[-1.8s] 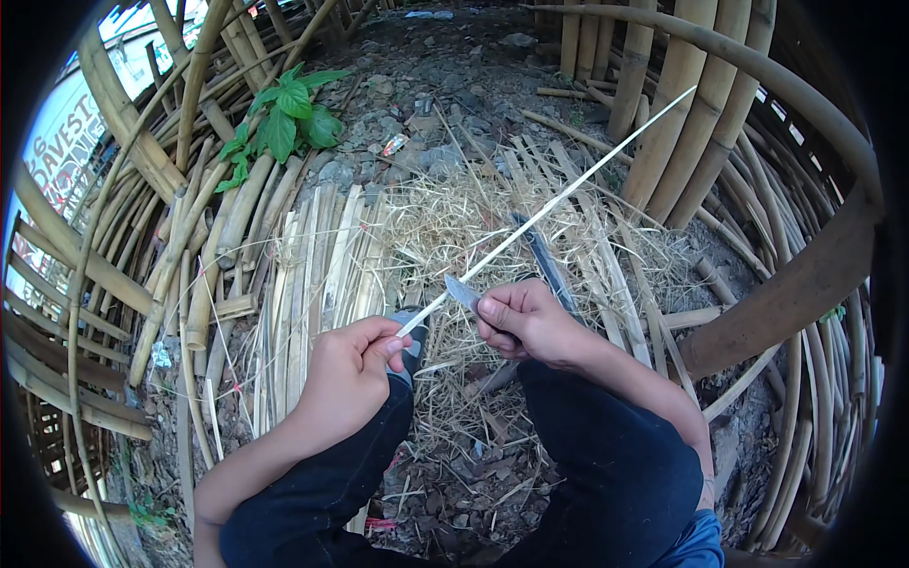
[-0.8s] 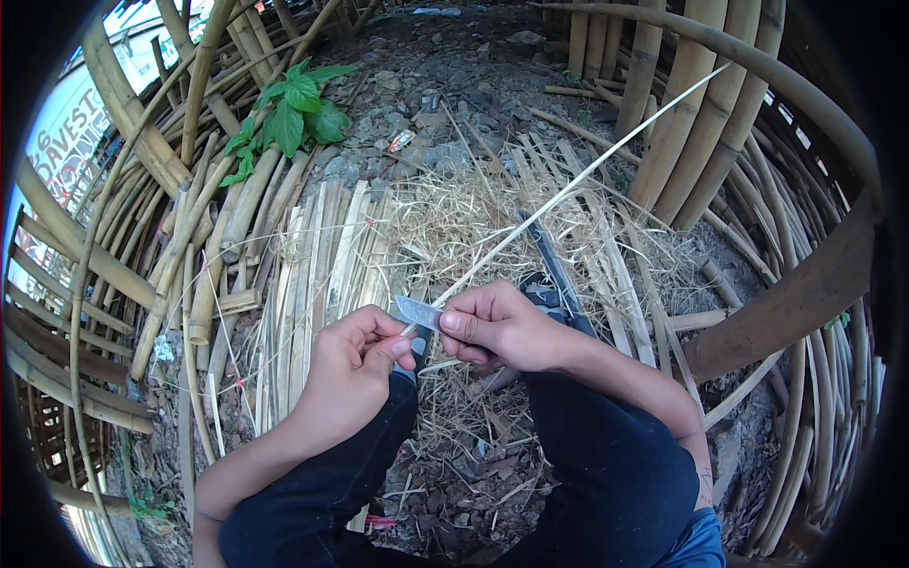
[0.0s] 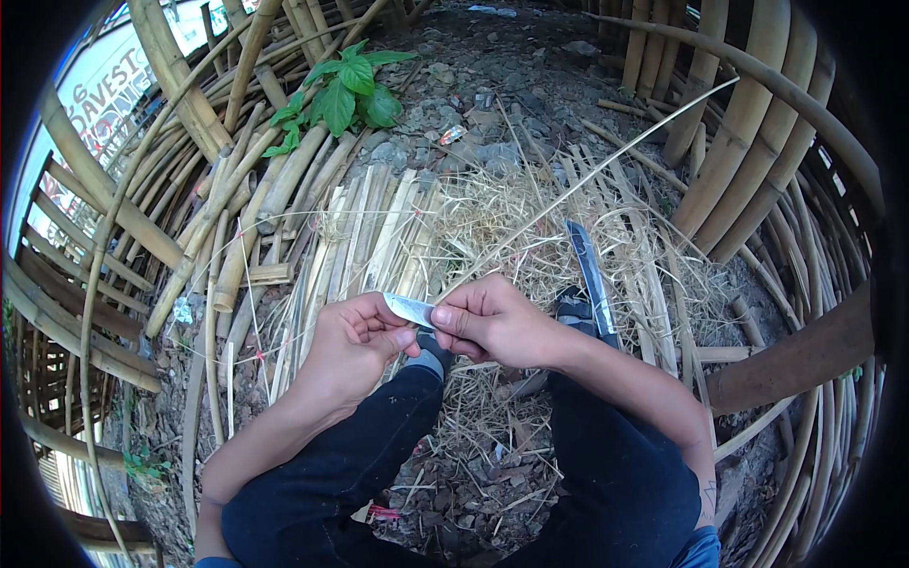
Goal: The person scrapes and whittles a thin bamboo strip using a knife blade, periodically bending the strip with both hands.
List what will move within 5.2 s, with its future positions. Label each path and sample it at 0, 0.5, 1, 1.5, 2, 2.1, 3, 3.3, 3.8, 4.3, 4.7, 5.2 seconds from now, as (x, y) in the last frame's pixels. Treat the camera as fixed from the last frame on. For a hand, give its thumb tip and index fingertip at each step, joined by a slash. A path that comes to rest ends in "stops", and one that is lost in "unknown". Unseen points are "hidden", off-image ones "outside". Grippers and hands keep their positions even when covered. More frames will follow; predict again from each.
thin bamboo strip: (518, 234) (512, 238) (491, 261) (523, 240) (486, 264) (485, 269) (489, 275) (497, 268) (510, 261) (512, 243) (493, 260) (505, 264)
small knife with blue handle: (428, 315) (456, 298) (524, 255) (460, 301) (520, 264) (520, 268) (526, 274) (573, 250) (466, 308) (507, 272) (536, 253) (613, 246)
left hand: (413, 330)/(418, 312) (412, 332)/(415, 326) (398, 339)/(403, 333) (415, 338)/(422, 336) (401, 335)/(407, 331) (401, 340)/(406, 336) (388, 349)/(395, 346) (371, 352)/(380, 349) (391, 347)/(401, 345) (390, 345)/(401, 344) (384, 349)/(394, 349) (373, 344)/(384, 346)
right hand: (431, 314)/(444, 347) (460, 297)/(467, 329) (529, 250)/(526, 284) (465, 297)/(473, 333) (521, 265)/(521, 300) (526, 263)/(527, 297) (531, 270)/(533, 299) (577, 248)/(576, 277) (472, 307)/(482, 339) (511, 274)/(510, 304) (540, 250)/(538, 279) (622, 225)/(603, 243)

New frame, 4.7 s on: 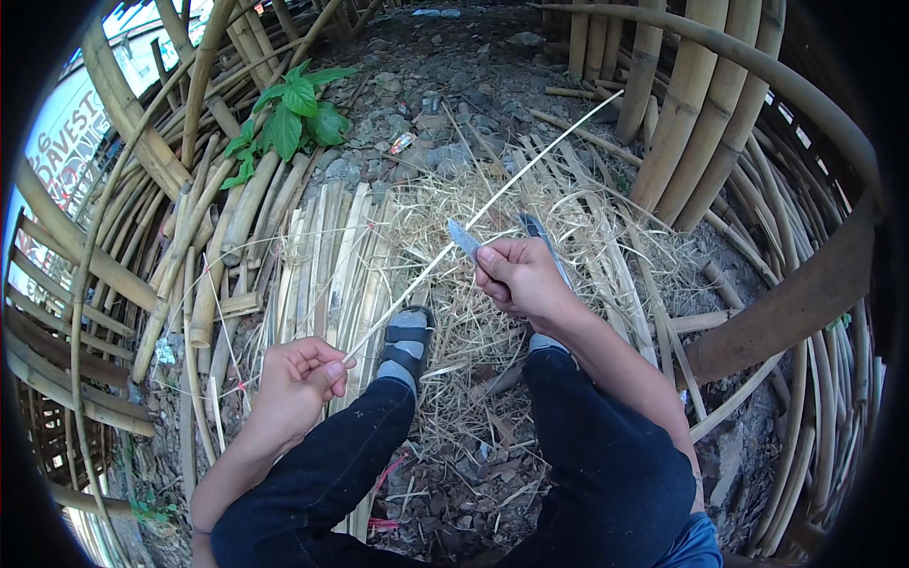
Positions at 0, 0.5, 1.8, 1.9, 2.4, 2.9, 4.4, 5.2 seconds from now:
thin bamboo strip: (433, 264) (445, 267) (386, 232) (354, 239) (71, 477) hidden hidden outside
small knife with blue handle: (476, 251) (556, 232) (655, 237) (699, 247) hidden hidden (830, 277) (697, 216)
left hand: (341, 365)/(350, 364) (329, 362)/(339, 362) (247, 374)/(254, 376) (216, 389)/(223, 392) unknown
right hand: (479, 248)/(481, 277) (562, 210)/(544, 230) (648, 248)/(651, 264) (671, 262)/(689, 251) unknown

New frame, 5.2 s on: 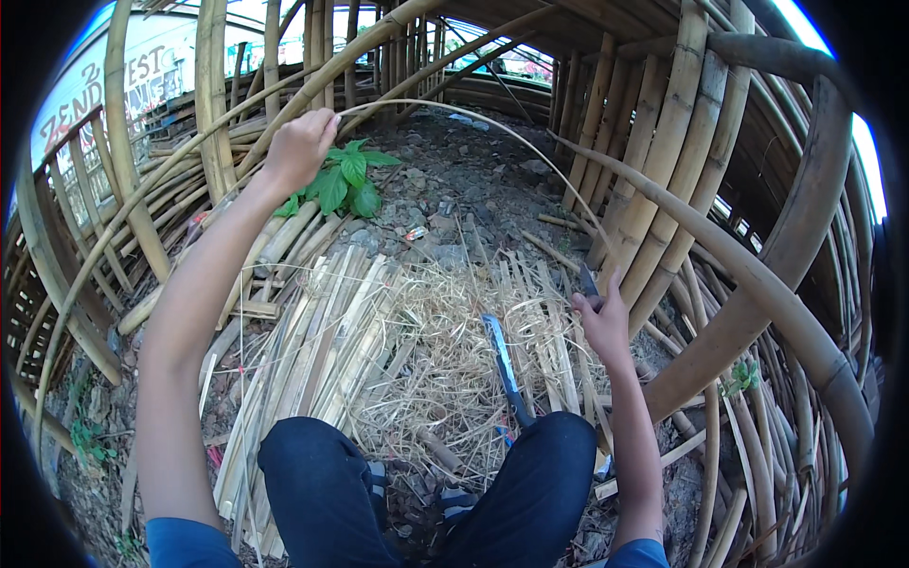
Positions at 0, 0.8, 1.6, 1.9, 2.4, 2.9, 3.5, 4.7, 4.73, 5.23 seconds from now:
thin bamboo strip: (412, 101) (408, 150) (428, 167) (443, 213) (432, 157) (424, 149) (426, 251) (478, 300) (478, 301) (496, 306)
small knife with blue handle: (592, 294) (579, 266) (613, 281) (628, 287) (563, 295) (556, 298) (634, 280) (516, 291) (514, 292) (472, 329)
left hand: (335, 122)/(330, 119) (299, 113)/(314, 114) (359, 170)/(371, 126) (387, 210)/(390, 203) (374, 168)/(372, 171) (357, 162)/(349, 172) (393, 265)/(390, 278) (458, 314)/(460, 342) (458, 314)/(461, 342) (455, 332)/(462, 351)
right hand: (574, 299)/(599, 272) (577, 252)/(598, 231) (616, 277)/(615, 269) (628, 280)/(628, 275) (555, 297)/(563, 269) (545, 299)/(550, 271) (624, 260)/(633, 261) (519, 290)/(511, 306) (514, 294)/(507, 311) (476, 329)/(470, 341)

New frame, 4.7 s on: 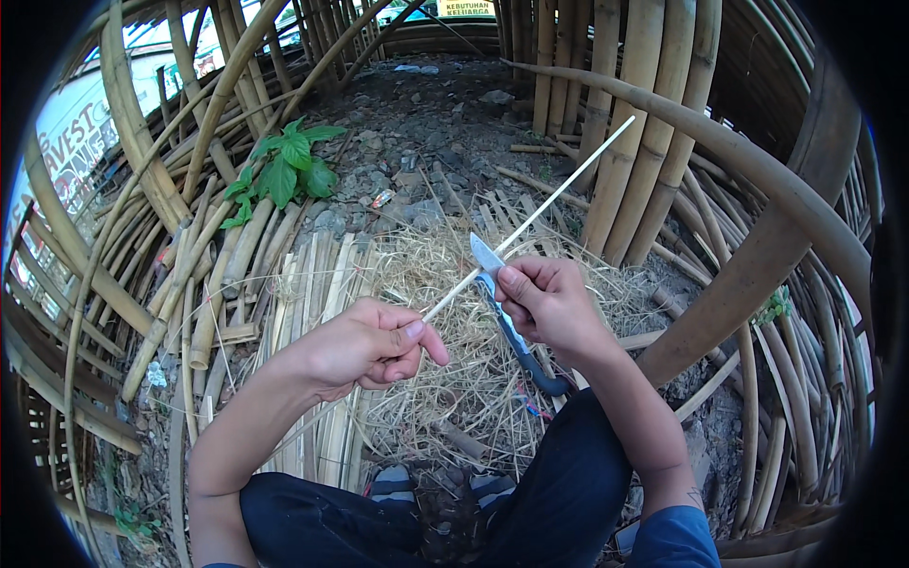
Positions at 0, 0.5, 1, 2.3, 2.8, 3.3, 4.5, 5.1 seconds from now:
thin bamboo strip: (449, 297) (475, 298) (482, 283) (440, 321) (451, 319) (476, 301) (472, 312) (451, 317)
small knife with blue handle: (497, 268) (450, 335) (468, 315) (471, 308) (499, 278) (463, 325) (507, 275) (490, 290)
left hand: (425, 322)/(438, 358) (427, 348)/(442, 373) (431, 326)/(436, 372) (399, 356)/(405, 394) (400, 366)/(408, 402) (403, 366)/(409, 405) (441, 347)/(454, 361) (420, 354)/(429, 376)
right hand: (498, 272)/(493, 298) (454, 336)/(452, 351) (471, 317)/(471, 335) (476, 308)/(479, 332) (500, 281)/(496, 306) (466, 319)/(465, 345) (501, 278)/(484, 294) (490, 294)/(476, 305)

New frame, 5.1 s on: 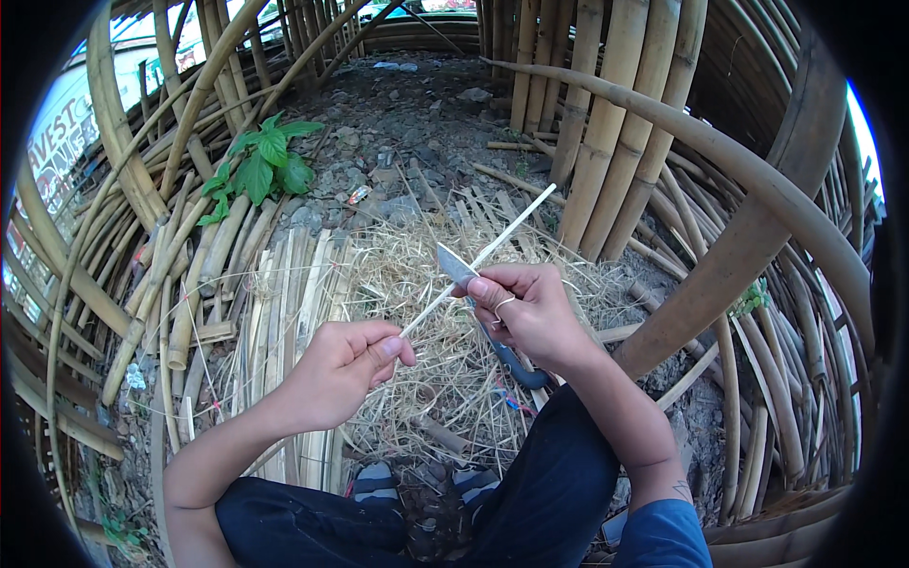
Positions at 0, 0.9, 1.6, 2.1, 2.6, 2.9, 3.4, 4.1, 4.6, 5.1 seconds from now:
thin bamboo strip: (430, 307) (424, 315) (407, 308) (420, 310) (411, 311) (416, 321) (414, 317) (418, 324) (363, 325) (377, 320)
small knife with blue handle: (469, 280) (469, 286) (529, 244) (470, 292) (529, 245) (466, 296) (533, 243) (567, 255) (615, 249) (457, 297)
left hand: (400, 344)/(409, 367) (393, 338)/(402, 371) (359, 350)/(370, 381) (375, 348)/(380, 382) (358, 352)/(367, 384) (371, 356)/(379, 390) (357, 357)/(363, 392) (383, 355)/(394, 367) (322, 347)/(333, 358) (335, 339)/(362, 341)
right hand: (469, 283)/(455, 295) (470, 289)/(460, 305) (528, 246)/(513, 264) (472, 294)/(463, 312) (529, 244)/(519, 268) (472, 294)/(463, 317) (529, 247)/(521, 270) (572, 207)/(566, 228) (635, 206)/(622, 220) (460, 288)/(448, 312)

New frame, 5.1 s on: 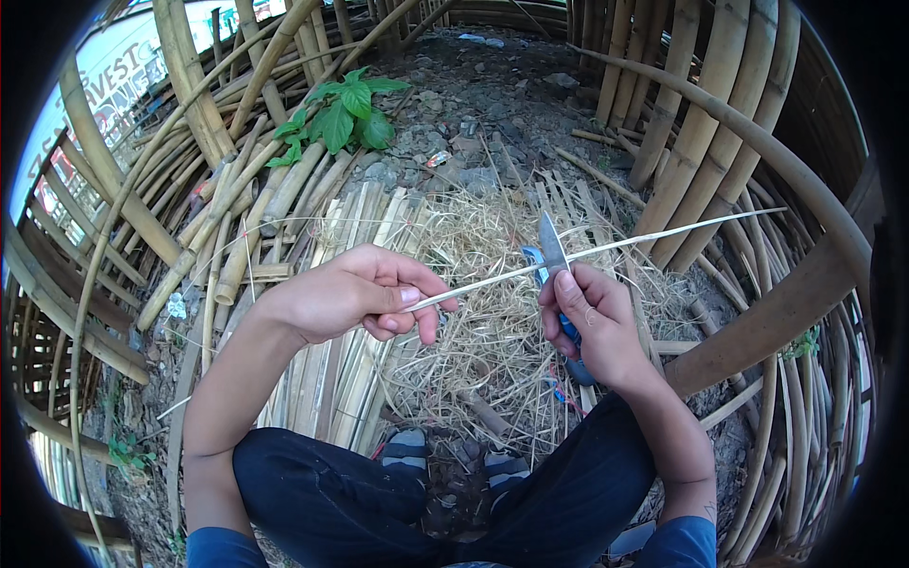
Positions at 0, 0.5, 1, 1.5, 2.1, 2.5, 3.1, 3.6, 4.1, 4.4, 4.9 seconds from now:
thin bamboo strip: (476, 285) (526, 290) (530, 264) (506, 279) (500, 274) (511, 266) (460, 282) (491, 288) (484, 276) (461, 274) (452, 295)
small knife with blue handle: (561, 277) (490, 313) (508, 287) (469, 307) (479, 298) (497, 284) (503, 284) (448, 318) (472, 302) (513, 266) (492, 288)
left hand: (427, 298)/(453, 305) (463, 312)/(479, 324) (442, 307)/(462, 318) (427, 312)/(446, 325) (416, 316)/(433, 331) (416, 317)/(432, 330) (404, 314)/(423, 324) (407, 327)/(428, 335) (393, 319)/(413, 327) (376, 320)/(398, 327) (393, 327)/(410, 342)
right hand: (567, 269)/(548, 291) (491, 317)/(494, 350) (505, 295)/(506, 332) (476, 306)/(478, 341) (478, 302)/(482, 342) (491, 296)/(495, 336) (505, 285)/(505, 322) (450, 321)/(458, 361) (478, 299)/(483, 337) (513, 273)/(514, 314) (486, 295)/(494, 338)

